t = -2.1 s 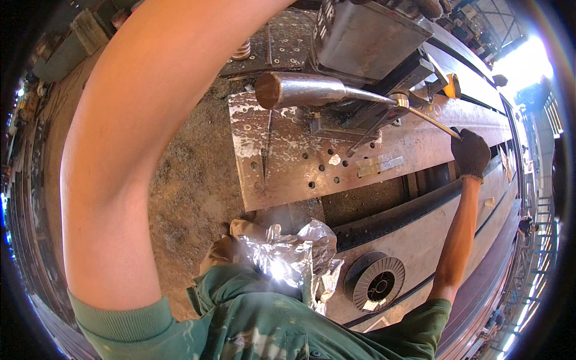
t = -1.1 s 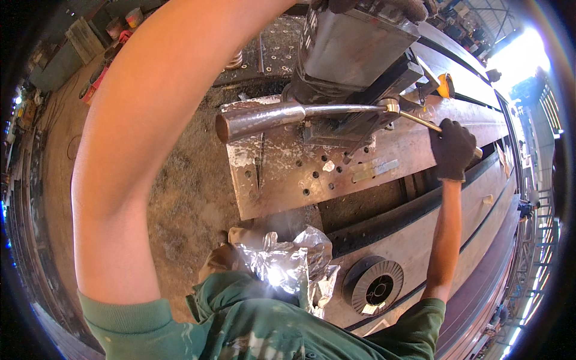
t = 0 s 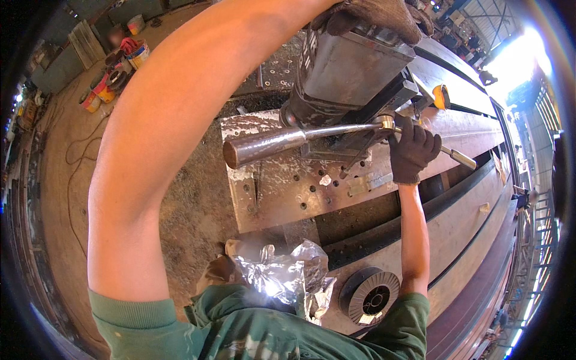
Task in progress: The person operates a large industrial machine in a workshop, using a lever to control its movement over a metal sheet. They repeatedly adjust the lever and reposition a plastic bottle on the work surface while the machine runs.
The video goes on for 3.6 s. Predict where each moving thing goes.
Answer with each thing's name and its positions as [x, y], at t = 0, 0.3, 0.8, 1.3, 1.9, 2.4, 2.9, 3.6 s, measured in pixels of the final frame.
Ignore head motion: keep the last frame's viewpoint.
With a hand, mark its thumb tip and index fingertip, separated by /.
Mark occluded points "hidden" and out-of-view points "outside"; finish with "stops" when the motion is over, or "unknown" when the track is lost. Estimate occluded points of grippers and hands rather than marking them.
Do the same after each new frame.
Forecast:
left hand: [413, 37]/[414, 20] [416, 38]/[417, 20] [416, 38]/[417, 17] [416, 39]/[408, 9] [418, 38]/[415, 16] stops

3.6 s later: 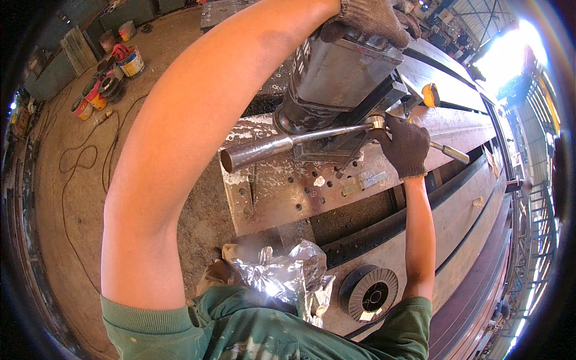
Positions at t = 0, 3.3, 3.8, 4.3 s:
metal drill feed lever: [376, 124] [353, 104] [349, 101] [313, 93]
right hand: [373, 130]/[389, 120] [355, 124]/[366, 122] [353, 115]/[359, 110] [314, 102]/[327, 96]

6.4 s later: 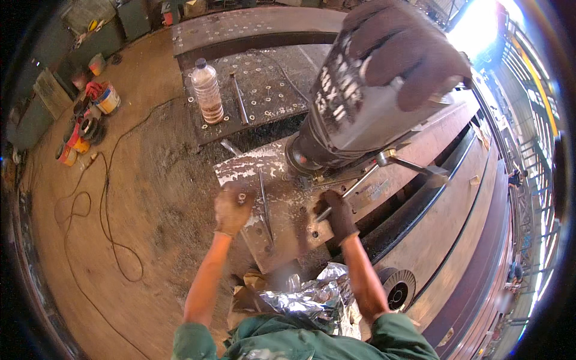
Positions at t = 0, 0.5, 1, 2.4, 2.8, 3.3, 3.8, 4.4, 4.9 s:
metal drill feed lever: [384, 159] [380, 163] [370, 171] [385, 158] [377, 153] [376, 149] [382, 149] stops
left hand: [251, 195]/[245, 182] [300, 203]/[295, 182] [306, 198]/[299, 195] [173, 249]/[151, 225] [181, 254]/[156, 233] [186, 257]/[165, 243] [205, 241]/[188, 225] [204, 142]/[195, 128] outside
right hand: [333, 197]/[329, 199] [335, 196]/[319, 194] [333, 196]/[319, 194] [376, 166]/[373, 168] [377, 161]/[379, 161] [393, 156]/[396, 152] [402, 155]/[409, 156] stops

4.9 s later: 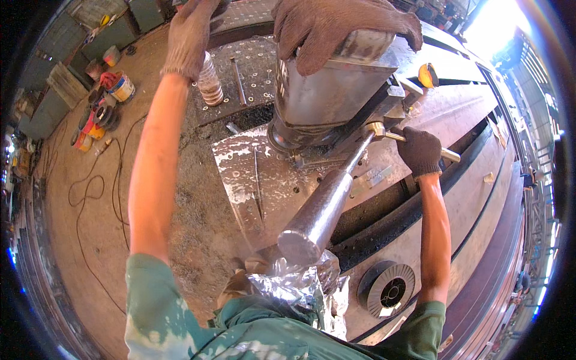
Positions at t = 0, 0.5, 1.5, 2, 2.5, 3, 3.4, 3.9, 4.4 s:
clear plastic bottle with dark cap: [209, 81] [209, 81] [209, 81] [209, 81] [209, 81] [209, 81] [209, 81] [204, 74] [197, 92]
left hand: outside outside outside outside outside outside/[276, 3] [193, 35]/[214, 37] [216, 92]/[189, 83] [207, 93]/[199, 88]
right hand: [400, 135]/[406, 137] [400, 135]/[406, 139] [390, 138]/[403, 126] [390, 139]/[403, 127] [386, 139]/[402, 120] [385, 138]/[402, 121] [379, 143]/[397, 128] [364, 145]/[387, 134] [367, 144]/[387, 135]

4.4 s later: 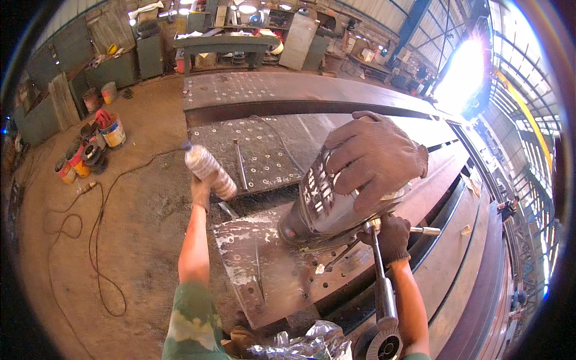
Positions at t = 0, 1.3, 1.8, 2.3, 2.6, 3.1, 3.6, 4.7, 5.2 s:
metal drill feed lever: [373, 225] [371, 213] [372, 213] [370, 214] [370, 213] [371, 214] [371, 215] [378, 231] [378, 227]
clear plastic bottle with dark cap: [210, 171] [289, 311] [250, 273] [224, 230] [220, 225] [222, 231] [228, 244] [250, 294] [250, 294]
left hand: [217, 172]/[207, 164] [287, 295]/[293, 299] [262, 277]/[239, 259] [237, 233]/[214, 218] [232, 228]/[210, 214] [235, 236]/[210, 221] [238, 248]/[211, 232] [272, 290]/[282, 309] [281, 297]/[297, 284]
right hand: [365, 232]/[382, 224] [359, 227]/[379, 212] [359, 226]/[379, 212] [360, 228]/[378, 216] [360, 226]/[377, 217] [361, 226]/[377, 217] [367, 229]/[380, 214] [379, 215]/[384, 211] [373, 212]/[385, 207]

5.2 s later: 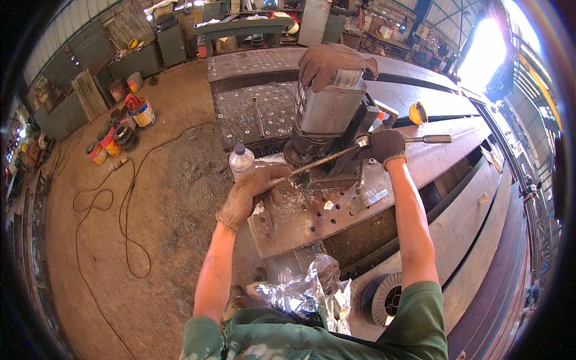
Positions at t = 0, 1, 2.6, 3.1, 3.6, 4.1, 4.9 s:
left hand: [268, 176]/[285, 174] [373, 97]/[368, 113] [267, 148]/[282, 153] [269, 146]/[284, 152] [269, 145]/[283, 151] [267, 145]/[282, 151] [353, 51]/[337, 28]
right hand: [367, 144]/[379, 140] [404, 159]/[409, 163] [418, 141]/[422, 145] [419, 142]/[421, 145] [418, 142]/[420, 146] [418, 141]/[421, 147] [416, 141]/[417, 143]

